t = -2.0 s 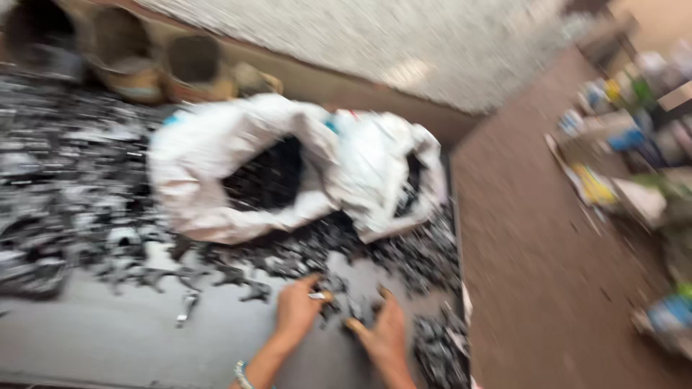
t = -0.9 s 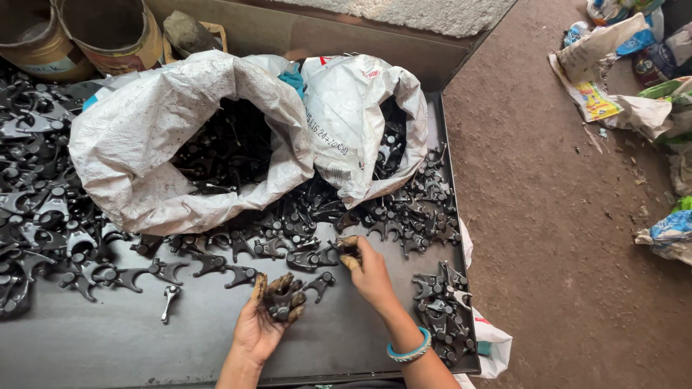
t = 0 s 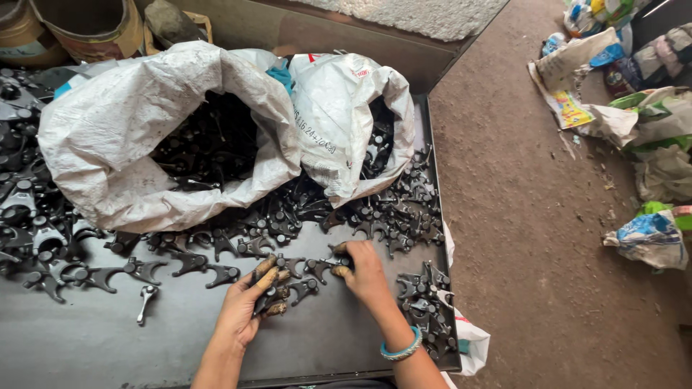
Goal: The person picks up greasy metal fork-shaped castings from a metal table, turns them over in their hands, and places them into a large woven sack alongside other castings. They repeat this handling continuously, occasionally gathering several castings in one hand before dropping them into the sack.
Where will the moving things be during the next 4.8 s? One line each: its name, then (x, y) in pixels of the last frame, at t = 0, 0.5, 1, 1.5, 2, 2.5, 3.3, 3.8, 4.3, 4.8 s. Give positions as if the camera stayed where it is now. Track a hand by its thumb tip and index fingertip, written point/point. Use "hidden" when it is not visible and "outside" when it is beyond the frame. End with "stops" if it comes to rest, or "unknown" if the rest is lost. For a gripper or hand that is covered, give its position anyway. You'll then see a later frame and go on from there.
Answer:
bunch of dark metal fork castings: (266, 294) (300, 289) (260, 292) (281, 289) (268, 295) (249, 293) hidden hidden hidden hidden
dark metal fork casting: (223, 276) (223, 276) (223, 276) (223, 276) (223, 276) (223, 276) (223, 276) (259, 283) hidden hidden
dark metal fork casting: hidden hidden hidden hidden hidden hidden hidden (286, 256) (332, 282) (322, 298)
left hand: (269, 275)/(274, 263) (274, 267)/(300, 269) (242, 266)/(262, 264) (257, 274)/(273, 262) (245, 274)/(266, 262) (225, 274)/(247, 259) (216, 201)/(179, 171) (252, 283)/(230, 247) (280, 295)/(265, 274) (269, 304)/(253, 280)
right hand: (339, 271)/(343, 251) (332, 262)/(324, 257) (339, 286)/(340, 266) (303, 267)/(302, 246) (315, 276)/(317, 255) (309, 300)/(304, 281) (247, 221)/(246, 205) (286, 262)/(282, 247) (363, 272)/(354, 268) (310, 324)/(328, 291)

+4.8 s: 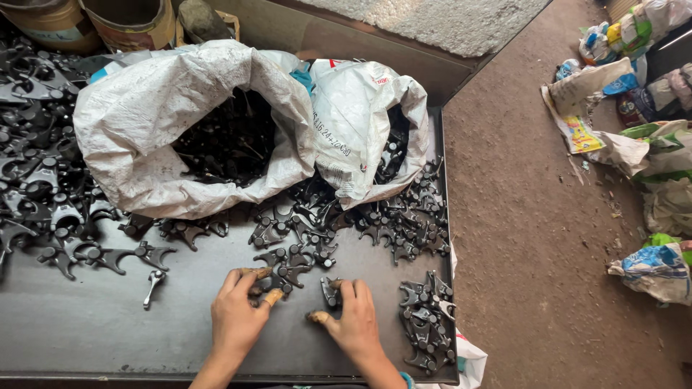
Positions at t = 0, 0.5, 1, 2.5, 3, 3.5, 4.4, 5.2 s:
bunch of dark metal fork castings: (268, 283) (291, 284) (274, 289) (271, 284) (269, 285) (270, 282) (276, 287) (289, 277)
left hand: (280, 293)/(265, 270) (284, 269)/(297, 269) (273, 267)/(289, 257) (260, 260)/(284, 255) (246, 264)/(268, 261) (243, 261)/(270, 254) (259, 268)/(275, 263) (275, 250)/(297, 250)
right hand: (317, 316)/(335, 286) (334, 275)/(327, 269) (352, 250)/(355, 236) (343, 258)/(346, 249) (332, 269)/(327, 253) (312, 270)/(296, 247) (309, 262)/(310, 242) (302, 268)/(307, 249)

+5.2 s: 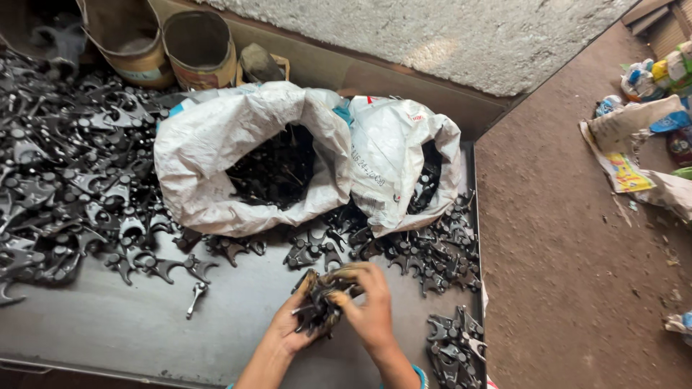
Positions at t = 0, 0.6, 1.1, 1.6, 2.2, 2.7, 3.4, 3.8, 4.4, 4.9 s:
bunch of dark metal fork castings: hidden hidden (328, 293) (309, 292) (325, 308) (329, 311) (326, 304) (297, 298) (325, 307) (259, 166)
dark metal fork casting: hidden (327, 322) (390, 301) (357, 288) hidden hidden hidden hidden hidden hidden
left hand: (309, 275)/(329, 276) (323, 253)/(318, 236) (335, 311)/(333, 276) (301, 266)/(317, 269) (338, 285)/(338, 277) (325, 286)/(338, 289) (318, 277)/(334, 284) (291, 272)/(304, 273) (318, 285)/(332, 283) (250, 180)/(259, 165)
right hand: (335, 294)/(341, 276) (329, 331)/(333, 315) (408, 297)/(396, 296) (348, 293)/(357, 276) (386, 311)/(398, 285) (378, 293)/(372, 290) (355, 298)/(356, 278) (352, 317)/(353, 301) (363, 286)/(353, 289) (326, 268)/(335, 239)

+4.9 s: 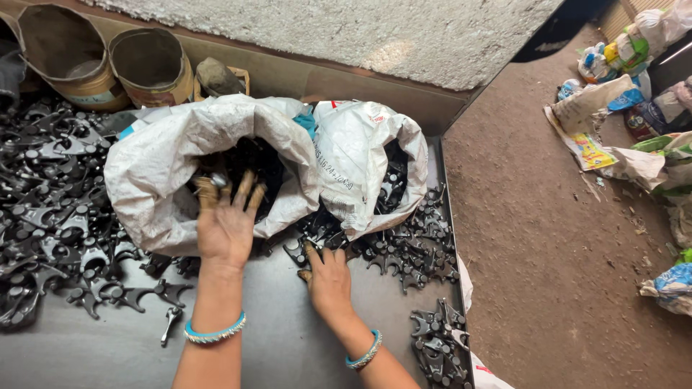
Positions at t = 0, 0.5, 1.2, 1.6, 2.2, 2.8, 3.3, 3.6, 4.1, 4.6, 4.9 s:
bunch of dark metal fork castings: hidden hidden hidden hidden hidden (300, 326) (274, 313) (287, 315) (269, 319) (308, 331) (295, 318)
left hand: (211, 195)/(220, 179) (323, 243)/(302, 209) (326, 285)/(317, 259) (314, 304)/(314, 291) (268, 290)/(258, 273) (288, 302)/(305, 304) (269, 290)/(281, 291) (278, 295)/(292, 294) (266, 294)/(274, 287) (307, 301)/(316, 303) (275, 297)/(294, 299)
right hand: (302, 276)/(308, 246) (336, 302)/(338, 286) (355, 312)/(359, 294) (357, 308)/(361, 290) (360, 300)/(356, 302) (337, 300)/(336, 294) (350, 318)/(357, 289) (344, 307)/(351, 291) (302, 308)/(308, 285) (344, 308)/(346, 287) (315, 291)/(307, 271)

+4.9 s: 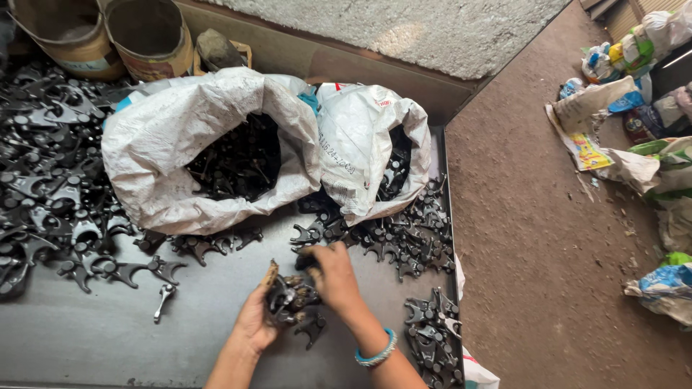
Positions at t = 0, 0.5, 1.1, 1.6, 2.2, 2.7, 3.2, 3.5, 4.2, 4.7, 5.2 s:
bunch of dark metal fork castings: (290, 299) (273, 296) (272, 293) (277, 293) (232, 160) hidden hidden hidden hidden hidden hidden
bunch of dark metal fork castings: hidden hidden hidden hidden hidden hidden hidden (280, 292) (295, 302) (276, 289) (312, 302)
dark metal fork casting: (311, 328) (311, 328) (311, 328) (311, 328) (311, 328) (311, 328) (311, 328) (311, 328) (311, 328) (330, 303) hidden
dark metal fork casting: hidden hidden hidden hidden (314, 272) (343, 280) (354, 285) (322, 278) hidden hidden hidden
left hand: (270, 278)/(289, 281) (256, 275)/(275, 270) (254, 273)/(279, 268) (259, 269)/(283, 269) (187, 164)/(222, 151) (321, 253)/(326, 215) (317, 269)/(310, 245) (272, 268)/(290, 270) (286, 275)/(307, 278) (264, 263)/(285, 266) (311, 276)/(325, 273)
right hand: (311, 273)/(305, 253) (349, 268)/(348, 251) (318, 309)/(318, 281) (337, 278)/(330, 273) (316, 281)/(319, 267) (336, 290)/(348, 276) (368, 279)/(361, 281) (324, 289)/(326, 267) (340, 290)/(337, 274) (333, 305)/(338, 295) (345, 275)/(351, 263)

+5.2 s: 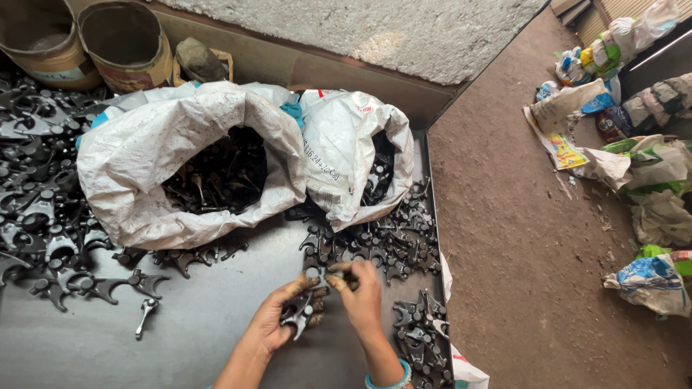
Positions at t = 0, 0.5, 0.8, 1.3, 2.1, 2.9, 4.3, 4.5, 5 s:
bunch of dark metal fork castings: (299, 310) (288, 271) (286, 282) (294, 302) (279, 308) (258, 231) hidden hidden hidden
dark metal fork casting: hidden hidden hidden hidden hidden hidden (330, 287) (343, 293) (317, 284)
left hand: (297, 284)/(312, 280) (315, 262)/(318, 226) (308, 274)/(314, 234) (308, 292)/(300, 267) (263, 285)/(276, 287) (239, 208)/(258, 201) (283, 293)/(282, 290) (296, 285)/(298, 286) (292, 282)/(302, 282)
right hand: (332, 281)/(338, 269) (342, 287)/(354, 269) (336, 301)/(358, 281) (367, 289)/(359, 293) (335, 293)/(341, 285) (333, 270)/(343, 259) (326, 296)/(328, 278) (343, 305)/(348, 280) (328, 290)/(330, 271)

